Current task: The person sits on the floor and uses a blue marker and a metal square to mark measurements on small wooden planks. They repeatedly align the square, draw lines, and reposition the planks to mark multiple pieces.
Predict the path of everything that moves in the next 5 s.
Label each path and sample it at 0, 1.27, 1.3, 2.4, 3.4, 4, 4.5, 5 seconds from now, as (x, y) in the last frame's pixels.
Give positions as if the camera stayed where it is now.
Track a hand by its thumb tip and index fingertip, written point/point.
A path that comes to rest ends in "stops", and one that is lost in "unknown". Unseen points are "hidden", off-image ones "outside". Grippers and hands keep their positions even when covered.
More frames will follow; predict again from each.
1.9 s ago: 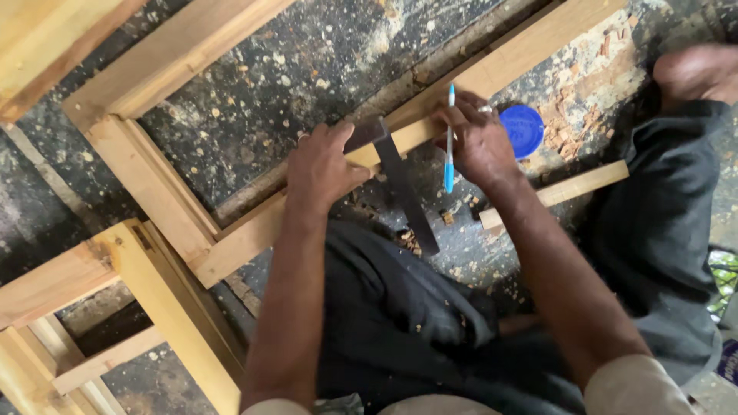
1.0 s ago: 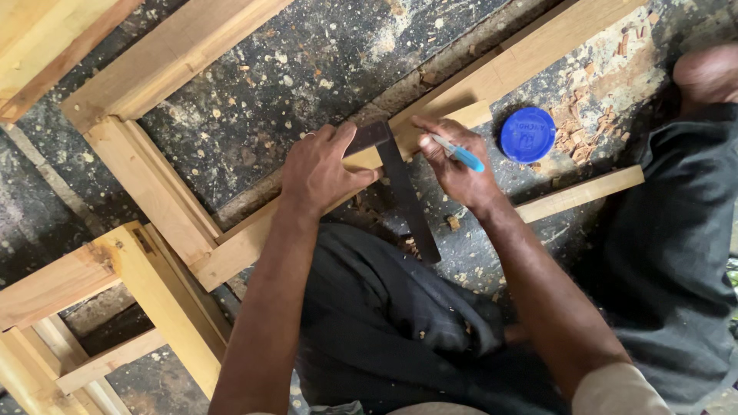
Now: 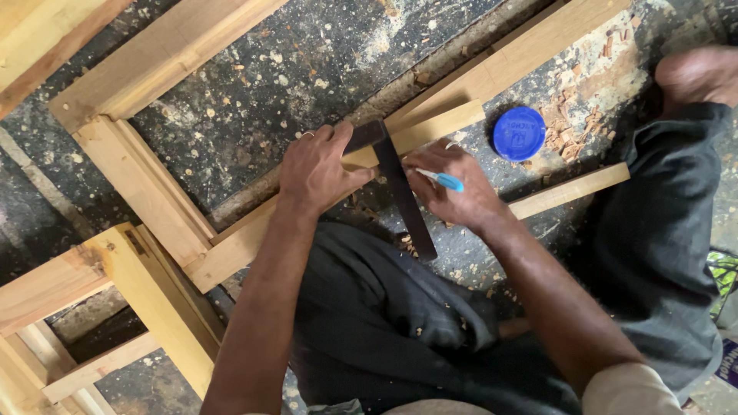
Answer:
blue and white marker pen: (436, 178) (463, 178) (472, 172) (463, 140) (449, 153) (444, 131) (455, 163) (441, 105)
dark metal try square: (393, 171) (393, 167) (393, 166) (404, 166) (405, 167) (405, 163) stops
small yellowish wooden plank: (400, 142) (400, 139) (401, 138) (385, 146) stops
left hand: (371, 177)/(346, 126) (370, 173)/(346, 124) (370, 173)/(347, 123) (384, 166)/(355, 121) (384, 168)/(354, 119) (385, 166)/(356, 118) (384, 163)/(356, 117) (388, 160)/(359, 114)
right hand: (411, 172)/(406, 161) (428, 158)/(422, 152) (436, 153)/(428, 147) (434, 130)/(430, 112) (422, 147)/(418, 129) (421, 146)/(424, 149) (423, 154)/(420, 150) (411, 108)/(407, 104)

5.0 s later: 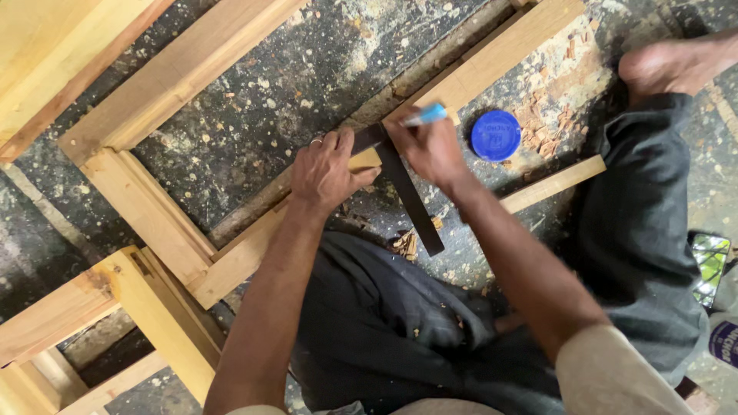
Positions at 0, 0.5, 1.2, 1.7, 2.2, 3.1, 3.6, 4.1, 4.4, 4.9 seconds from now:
blue and white marker pen: (421, 118) (440, 172) (603, 227) (601, 337) (567, 342) (579, 206) (502, 205) (539, 201) (540, 285) (618, 270)
dark metal try square: (397, 172) (437, 129) (637, 191) (565, 202) stops
small yellowish wooden plank: (371, 157) (388, 148) (473, 186) (524, 287) (493, 237) (419, 183) (418, 182) (438, 195) (457, 209) (460, 222)
small pale wooden plank: (539, 190) (539, 190) (539, 190) (539, 190) (539, 190) (539, 190) (551, 176) (543, 193) (520, 269) (540, 319)
left hand: (377, 173)/(346, 132) (383, 171)/(346, 112) (419, 192)/(424, 173) (471, 264)/(502, 282) (479, 253)/(503, 219) (403, 169)/(423, 165) (436, 176)/(425, 176) (457, 195)/(448, 182) (480, 222)/(473, 186) (489, 246)/(480, 211)
right hand: (393, 123)/(389, 119) (453, 179)/(447, 156) (585, 211)/(606, 198) (576, 309)/(617, 293) (517, 315)/(503, 301) (568, 186)/(575, 181) (497, 188)/(526, 186) (508, 180)/(543, 178) (503, 248)/(513, 232) (568, 263)/(555, 251)

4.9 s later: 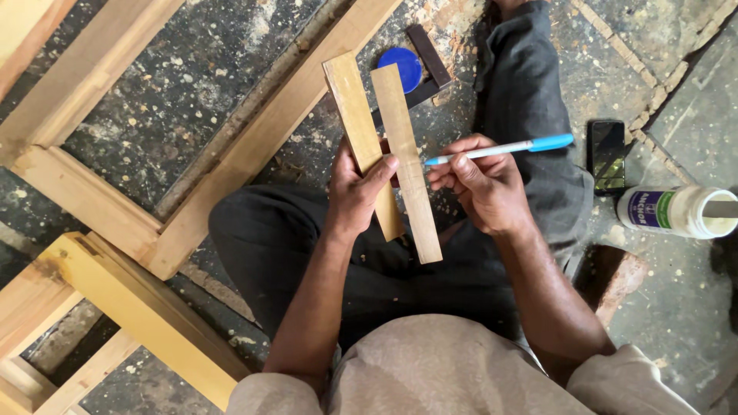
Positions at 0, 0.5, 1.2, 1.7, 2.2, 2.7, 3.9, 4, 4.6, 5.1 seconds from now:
blue and white marker pen: (498, 150) (493, 155) (492, 158) (492, 158) (491, 159) (514, 157) (487, 161) (488, 162) (489, 169) (510, 173)
small yellowish wooden plank: (364, 146) (372, 149) (375, 150) (376, 150) (377, 151) (386, 159) (408, 166) stops
small pale wooden plank: (407, 164) (414, 167) (417, 168) (419, 168) (420, 169) (429, 137) stops
left hand: (393, 159)/(381, 135) (403, 164)/(390, 139) (406, 166)/(392, 140) (406, 166)/(393, 139) (406, 168)/(394, 140) (376, 145)/(396, 145) (379, 157)/(418, 154) (379, 156)/(418, 154) (381, 157)/(418, 152) (378, 155)/(422, 157)
right hand: (460, 157)/(450, 152) (454, 164)/(450, 156) (454, 167)/(450, 159) (453, 166)/(450, 161) (454, 166)/(452, 162) (472, 161)/(471, 159) (441, 165)/(440, 161) (438, 168)/(438, 164) (438, 172)/(436, 169) (456, 173)/(459, 169)

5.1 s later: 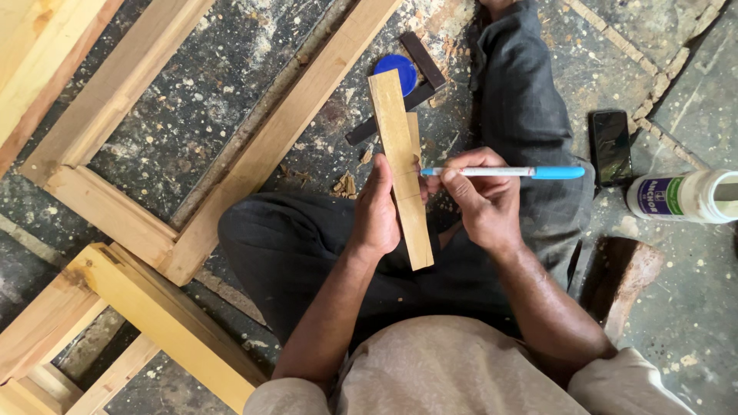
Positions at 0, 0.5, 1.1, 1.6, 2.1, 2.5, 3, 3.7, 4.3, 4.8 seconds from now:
blue and white marker pen: (500, 172) (490, 188) (489, 194) (489, 197) (490, 196) (490, 197) (490, 197) (483, 220) (483, 185) (433, 229)
left hand: (372, 159)/(416, 159) (373, 159)/(415, 152) (379, 159)/(420, 156) (380, 160)/(420, 155) (380, 160)/(422, 157) (381, 162)/(421, 155) (383, 163)/(421, 159) (375, 159)/(415, 155) (381, 163)/(419, 160) (375, 154)/(404, 149)
right hand: (448, 173)/(451, 170) (439, 185)/(433, 176) (435, 191)/(429, 181) (435, 193)/(430, 183) (435, 191)/(429, 183) (436, 191)/(429, 185) (436, 191)/(430, 185) (434, 214)/(425, 207) (432, 182)/(427, 176) (401, 227)/(415, 200)

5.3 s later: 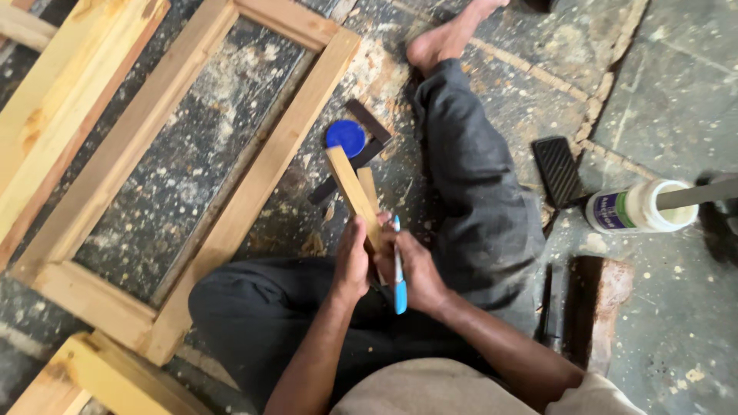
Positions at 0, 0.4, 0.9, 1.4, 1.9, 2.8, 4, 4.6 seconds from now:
blue and white marker pen: (398, 264) (461, 222) (448, 228) (446, 231) (444, 231) (407, 261) (407, 228) (402, 244)
small yellowish wooden plank: (360, 207) (361, 217) (355, 218) (356, 218) (358, 221) (348, 208) (405, 189) (387, 196)
small pale wooden plank: (371, 198) (371, 198) (371, 198) (371, 198) (371, 198) (371, 198) (371, 198) (374, 215)
left hand: (355, 218)/(377, 209) (347, 225)/(385, 216) (345, 230)/(383, 226) (348, 231)/(384, 226) (350, 232)/(385, 227) (342, 221)/(368, 207) (333, 177)/(333, 157) (376, 224)/(374, 223)
right hand: (386, 255)/(385, 234) (418, 218)/(408, 206) (404, 225)/(395, 217) (402, 226)/(392, 219) (400, 228)/(390, 221) (375, 267)/(379, 242) (398, 228)/(408, 193) (388, 247)/(396, 220)

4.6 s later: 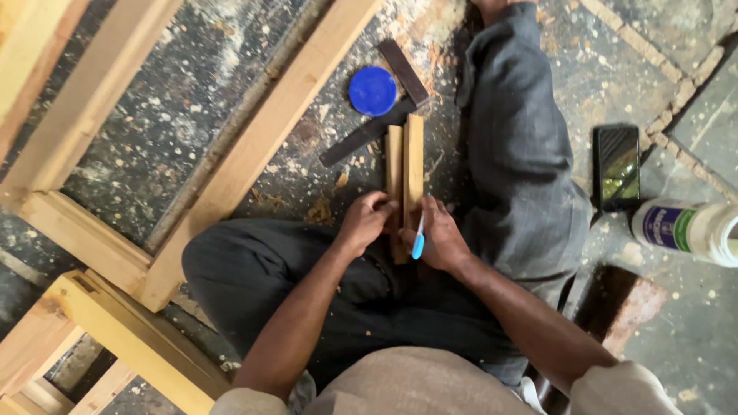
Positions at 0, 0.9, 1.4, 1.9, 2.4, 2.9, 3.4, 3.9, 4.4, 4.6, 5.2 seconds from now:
blue and white marker pen: (420, 234) (462, 174) (483, 138) (473, 136) (465, 140) (461, 142) (463, 146) (467, 148) (466, 151) (465, 150) (468, 145)
left hand: (395, 204)/(393, 201) (423, 210)/(420, 202) (500, 219)/(499, 208) (505, 237)/(496, 229) (502, 244)/(490, 208) (496, 246)/(489, 216) (499, 250)/(493, 230) (508, 256)/(500, 249) (501, 259)/(484, 219) (503, 255)/(496, 248) (489, 242)/(480, 241)
right hand: (403, 235)/(418, 206) (450, 151)/(467, 147) (471, 107)/(471, 118) (467, 104)/(472, 116) (459, 110)/(467, 119) (454, 112)/(464, 120) (456, 115)/(465, 124) (458, 116)/(468, 126) (458, 121)/(467, 130) (455, 121)/(465, 129) (462, 114)/(461, 124)

